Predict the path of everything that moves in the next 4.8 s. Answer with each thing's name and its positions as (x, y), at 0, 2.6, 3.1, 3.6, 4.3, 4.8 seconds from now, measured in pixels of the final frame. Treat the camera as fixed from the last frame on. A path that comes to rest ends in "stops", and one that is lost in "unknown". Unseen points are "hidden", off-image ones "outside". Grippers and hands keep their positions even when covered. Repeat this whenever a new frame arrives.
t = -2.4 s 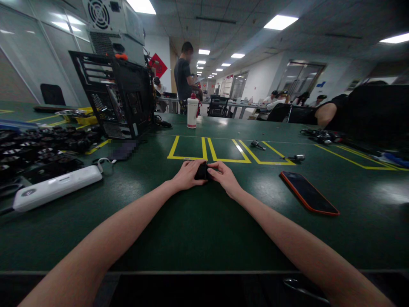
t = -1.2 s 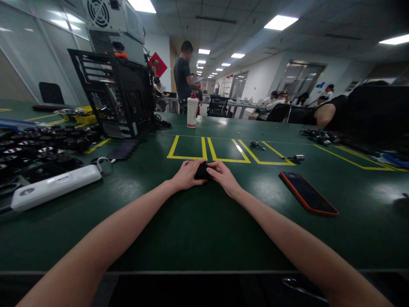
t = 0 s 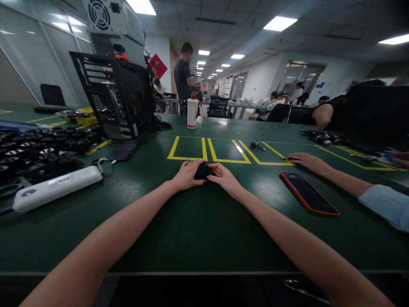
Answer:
black computer mouse: (202, 171) hidden (120, 275) (113, 241) (198, 169) (204, 168)

